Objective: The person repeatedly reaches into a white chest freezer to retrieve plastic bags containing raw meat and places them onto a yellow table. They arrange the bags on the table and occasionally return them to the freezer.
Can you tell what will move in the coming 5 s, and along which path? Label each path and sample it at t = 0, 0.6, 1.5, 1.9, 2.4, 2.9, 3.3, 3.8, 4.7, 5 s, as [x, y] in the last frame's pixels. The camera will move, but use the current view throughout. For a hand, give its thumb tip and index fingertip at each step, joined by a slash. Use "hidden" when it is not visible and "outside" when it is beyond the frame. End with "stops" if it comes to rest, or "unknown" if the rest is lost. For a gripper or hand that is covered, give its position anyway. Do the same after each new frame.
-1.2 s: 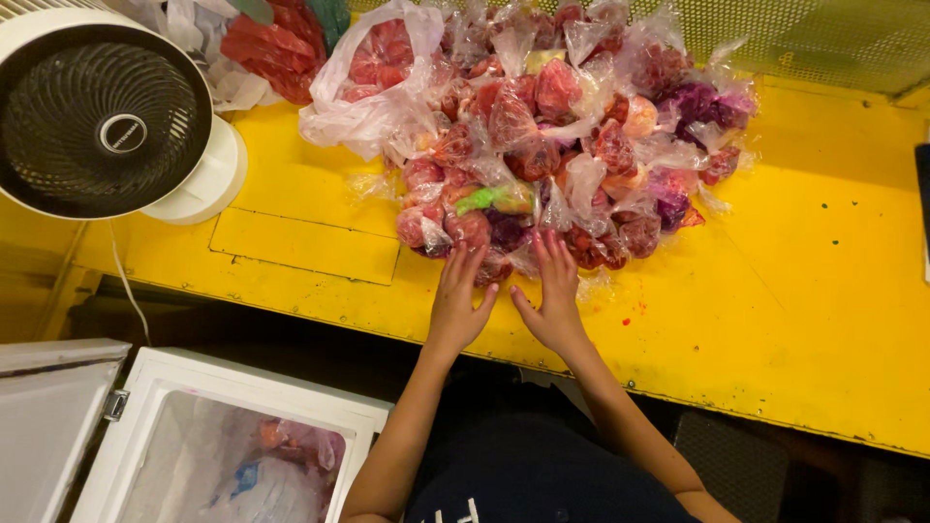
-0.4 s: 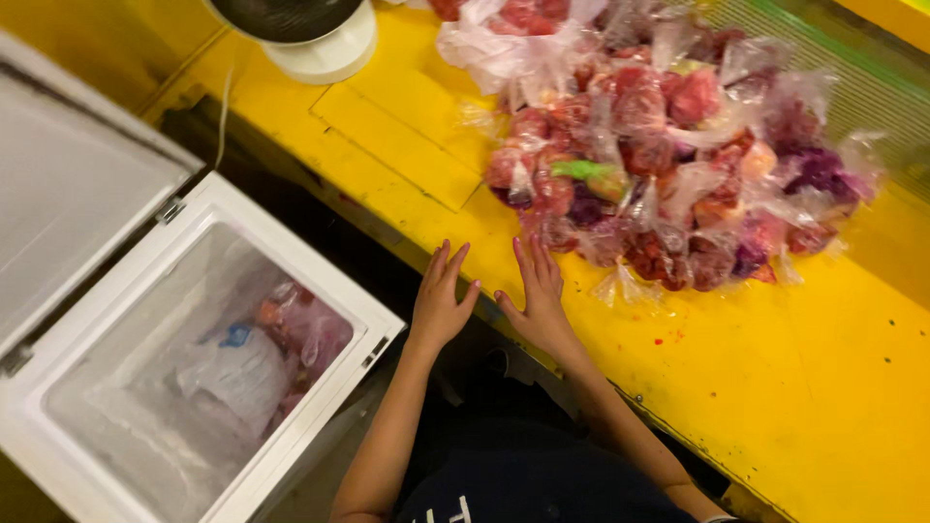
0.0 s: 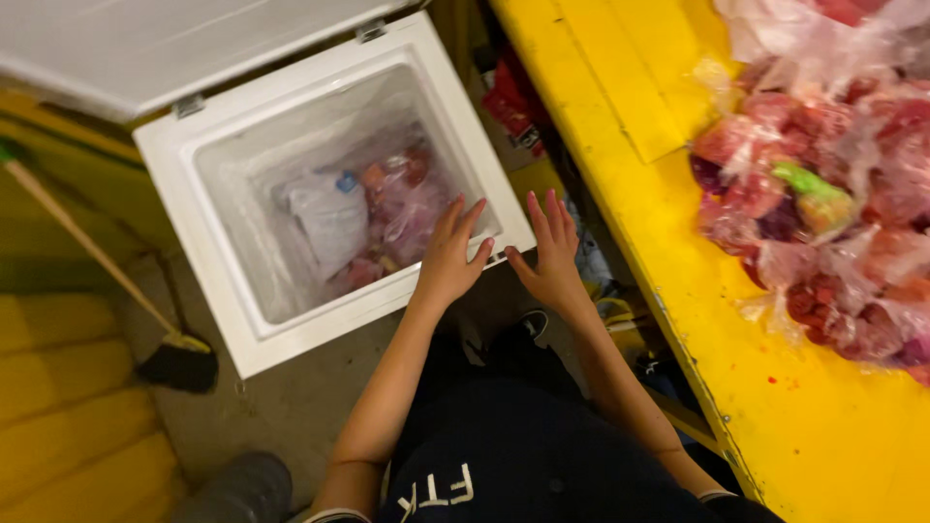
left hand: [492, 243]/[482, 201] [382, 281]/[358, 253] [376, 270]/[365, 266] [382, 270]/[371, 272] [369, 272]/[360, 274] [365, 259]/[364, 261] [368, 275]/[364, 276] [376, 285]/[372, 286] stops
right hand: [510, 253]/[531, 198] [389, 293]/[372, 247] [417, 250]/[417, 244] [380, 256]/[378, 247] [376, 266]/[374, 258] [373, 273]/[373, 267] [375, 273]/[375, 268] [379, 276]/[371, 273] [374, 273]/[370, 267] [375, 268]/[384, 265]

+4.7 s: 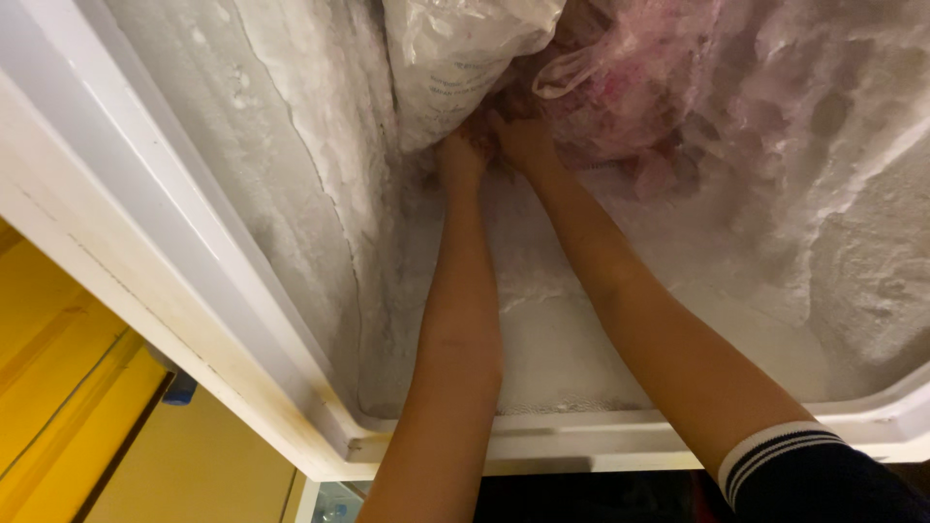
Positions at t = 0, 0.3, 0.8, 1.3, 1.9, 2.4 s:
small bag of red meat: hidden [486, 154] [496, 160] [504, 158] [551, 278] outside
small bag with yellow contents: hidden [519, 183] [527, 199] [536, 196] [592, 368] outside
left hand: [479, 137]/[470, 125] [476, 142]/[467, 129] [494, 153]/[482, 147] [488, 143]/[483, 138] [527, 227]/[519, 221] [912, 492]/[893, 463]
right hand: [489, 126]/[485, 106] [496, 123]/[512, 110] [508, 171]/[511, 142] [521, 174]/[521, 139] [599, 353]/[577, 249] outside

